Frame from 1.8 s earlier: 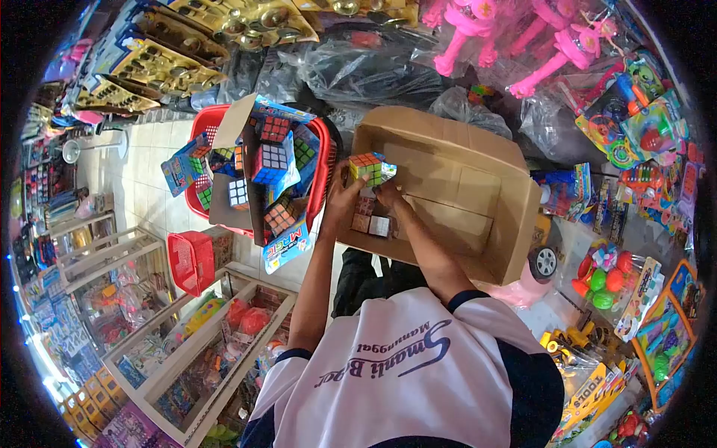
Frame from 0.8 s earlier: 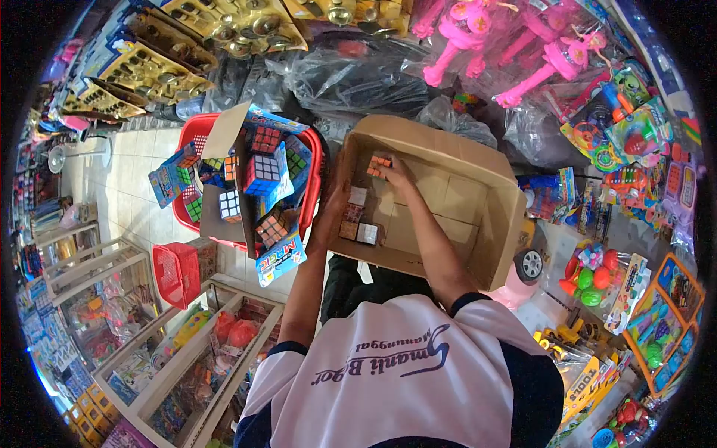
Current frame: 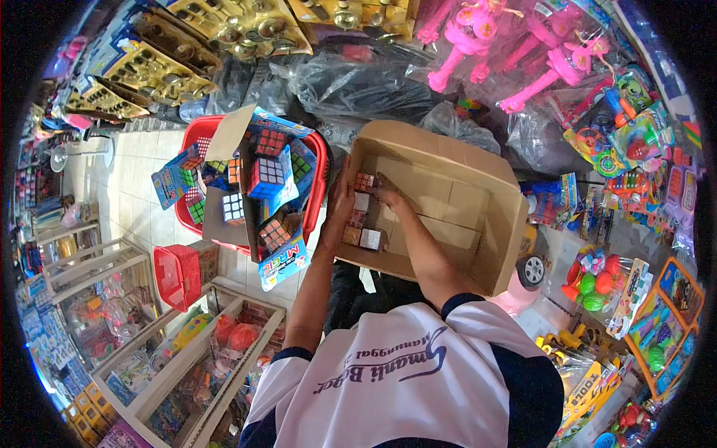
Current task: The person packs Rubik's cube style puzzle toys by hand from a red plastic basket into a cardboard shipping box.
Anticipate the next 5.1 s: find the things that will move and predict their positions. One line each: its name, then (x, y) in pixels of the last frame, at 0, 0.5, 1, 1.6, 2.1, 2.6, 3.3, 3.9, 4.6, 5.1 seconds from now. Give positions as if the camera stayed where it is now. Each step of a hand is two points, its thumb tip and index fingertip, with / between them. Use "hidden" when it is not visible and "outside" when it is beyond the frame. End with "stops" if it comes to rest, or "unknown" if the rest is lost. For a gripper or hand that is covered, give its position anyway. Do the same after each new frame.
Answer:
puzzle cube on blue card: (229, 137) (229, 137) (229, 137) (229, 137) (234, 133) (219, 135) (182, 135) (170, 168) (181, 177) (176, 185)
puzzle cube on blue card: (273, 136) (273, 136) (273, 136) (273, 136) (273, 136) (273, 136) (239, 136) (169, 182) (187, 175) (179, 181)
puzzle cube on blue card: (271, 178) (271, 178) (271, 178) (271, 178) (271, 178) (271, 178) (271, 178) (271, 178) (265, 185) (260, 194)
left hand: (349, 182)/(346, 156) (357, 239)/(357, 222) (298, 299)/(298, 295) (231, 280)/(234, 272) (213, 175)/(199, 144) (185, 148)/(183, 127) (145, 143)/(155, 139) (124, 170)/(138, 161) (142, 181)/(153, 173) (138, 192)/(147, 185)
right hand: (363, 189)/(368, 176) (402, 223)/(400, 219) (368, 290)/(370, 291) (326, 270)/(331, 271) (221, 161)/(232, 145) (243, 123)/(252, 98) (244, 128)/(247, 117) (165, 191)/(147, 189) (241, 194)/(246, 165) (246, 215)/(248, 186)

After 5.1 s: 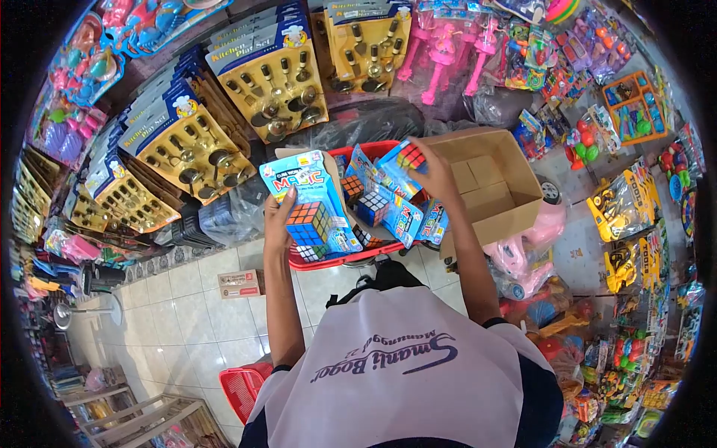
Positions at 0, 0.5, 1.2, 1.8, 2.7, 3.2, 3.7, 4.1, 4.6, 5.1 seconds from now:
puzzle cube on blue card: (305, 204) (362, 179) (468, 150) (452, 157) (453, 158) (456, 159) (475, 163) (474, 169) (439, 202) (447, 212)
puzzle cube on blue card: (333, 174) (399, 141) (496, 133) (471, 136) (471, 136) (474, 136) (495, 157) (499, 160) (484, 199) (480, 207)
puzzle cube on blue card: (404, 165) (482, 167) (503, 184) (469, 202) (458, 216) (459, 216) (491, 197) (491, 197) (491, 197) (483, 198)
left hand: (290, 189)/(297, 183) (356, 160)/(362, 155) (475, 130)/(472, 130) (456, 141)/(453, 141) (454, 142)/(452, 142) (457, 144)/(456, 144) (478, 149)/(476, 149) (477, 157)/(476, 157) (439, 191)/(436, 191) (448, 199)/(444, 205)
right hand: (411, 170)/(414, 140) (488, 169)/(486, 156) (511, 178)/(507, 174) (472, 202)/(474, 194) (458, 227)/(454, 209) (464, 223)/(462, 209) (492, 175)/(482, 165) (511, 168)/(499, 167) (484, 206)/(486, 191) (481, 224)/(476, 210)

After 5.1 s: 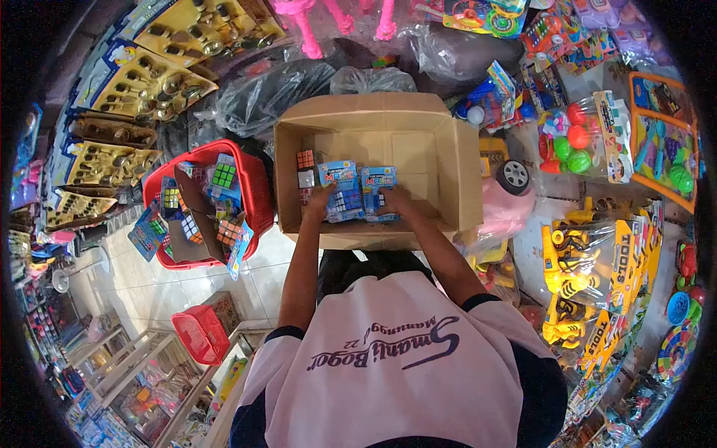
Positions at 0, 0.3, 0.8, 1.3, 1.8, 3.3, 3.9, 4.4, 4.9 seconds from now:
puzzle cube on blue card: (341, 192) (350, 196) (322, 189) (324, 191) (331, 189) (410, 203) stops
left hand: (333, 182)/(333, 185) (346, 184)/(348, 187) (315, 179)/(318, 178) (316, 182)/(318, 182) (326, 180)/(327, 179) (381, 217)/(392, 200) (385, 217)/(392, 197) (330, 272)/(334, 271) (284, 285)/(285, 280)
right hand: (376, 216)/(381, 193) (373, 217)/(382, 195) (360, 217)/(354, 193) (358, 220)/(357, 190) (382, 216)/(388, 199) (404, 220)/(415, 204) (401, 215)/(415, 199) (412, 283)/(410, 286) (363, 270)/(369, 270)

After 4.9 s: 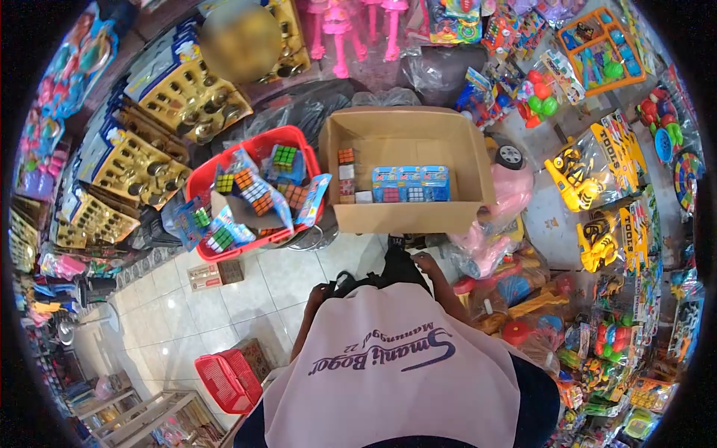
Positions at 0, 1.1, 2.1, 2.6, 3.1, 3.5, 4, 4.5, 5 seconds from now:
puzzle cube on blue card: (305, 198) (303, 189) (235, 228) (230, 237) (297, 233) (327, 196) (363, 152) (350, 152) (350, 151)
puzzle cube on blue card: (266, 200) (266, 200) (278, 205) (283, 205) (334, 211) (367, 170) (394, 135) (397, 150) (389, 159)
left hand: (332, 287)/(332, 285) (234, 224)/(232, 213) (217, 225)/(227, 228) (210, 235)/(217, 231) (284, 227)/(292, 223) (317, 181)/(324, 183) (357, 132)/(362, 133) (345, 138)/(348, 140) (345, 137)/(351, 144)
right hand: (409, 256)/(413, 259) (304, 183)/(304, 170) (271, 199)/(276, 188) (281, 200)/(284, 192) (327, 219)/(323, 204) (363, 166)/(366, 135) (409, 159)/(398, 126) (405, 164)/(403, 142) (390, 169)/(390, 149)

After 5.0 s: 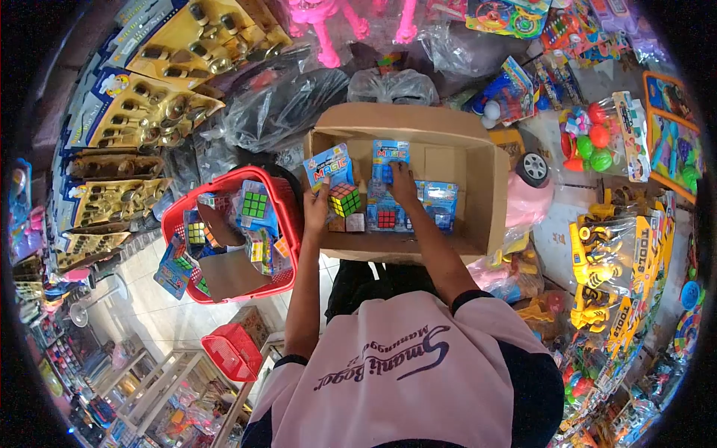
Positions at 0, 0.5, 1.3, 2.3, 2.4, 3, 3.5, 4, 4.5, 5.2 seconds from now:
puzzle cube on blue card: (336, 186) (344, 181) (409, 168) (419, 167) stops
left hand: (327, 179)/(336, 184) (333, 176)/(342, 181) (395, 150)/(401, 153) (386, 188)/(387, 165) (385, 188)/(385, 166) (386, 188)/(387, 165) (390, 190)/(378, 159) (354, 272)/(355, 269) (314, 287)/(315, 285) (212, 326)/(209, 317)
right hand: (389, 187)/(392, 163) (389, 187)/(397, 160) (416, 192)/(420, 161) (417, 188)/(417, 165) (417, 188)/(416, 165) (416, 188)/(417, 165) (411, 189)/(430, 159) (444, 273)/(440, 272) (391, 265)/(394, 260) (218, 323)/(212, 314)

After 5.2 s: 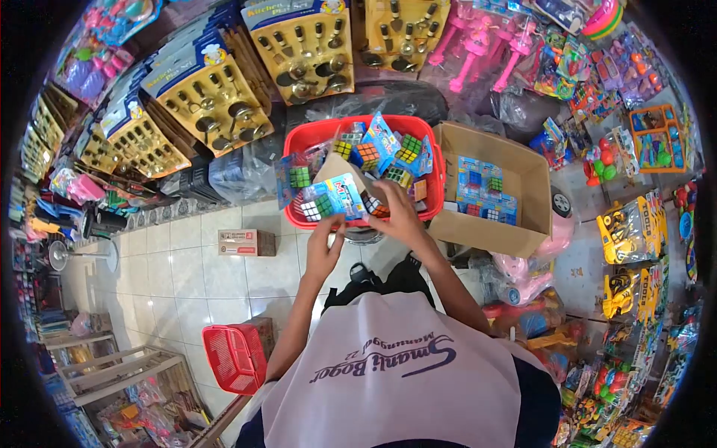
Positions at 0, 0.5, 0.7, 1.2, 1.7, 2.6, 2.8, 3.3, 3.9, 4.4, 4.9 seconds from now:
puzzle cube on blue card: (373, 204) (378, 196) (355, 201) (323, 193) (360, 194) (304, 235) (310, 235) (360, 221) (492, 172) (530, 180) (525, 185)
puzzle cube on blue card: (373, 147) (373, 147) (373, 147) (373, 143) (396, 150) (278, 215) (283, 214) (338, 189) (457, 160) (504, 166) (482, 168)
left hand: (342, 229)/(341, 217) (350, 204)/(347, 185) (339, 196)/(346, 189) (307, 185)/(314, 179) (345, 176)/(357, 172) (261, 205)/(275, 201) (268, 202)/(280, 198) (326, 173)/(338, 176) (453, 145)/(461, 151) (502, 153)/(507, 162) (482, 159)/(483, 163)
right hand: (378, 207)/(381, 193) (392, 180)/(394, 170) (367, 180)/(367, 175) (388, 146)/(392, 141) (412, 157)/(414, 154) (358, 193)/(364, 177) (361, 185)/(366, 177) (377, 183)/(379, 172) (488, 194)/(500, 163) (531, 192)/(535, 167) (523, 197)/(530, 184)

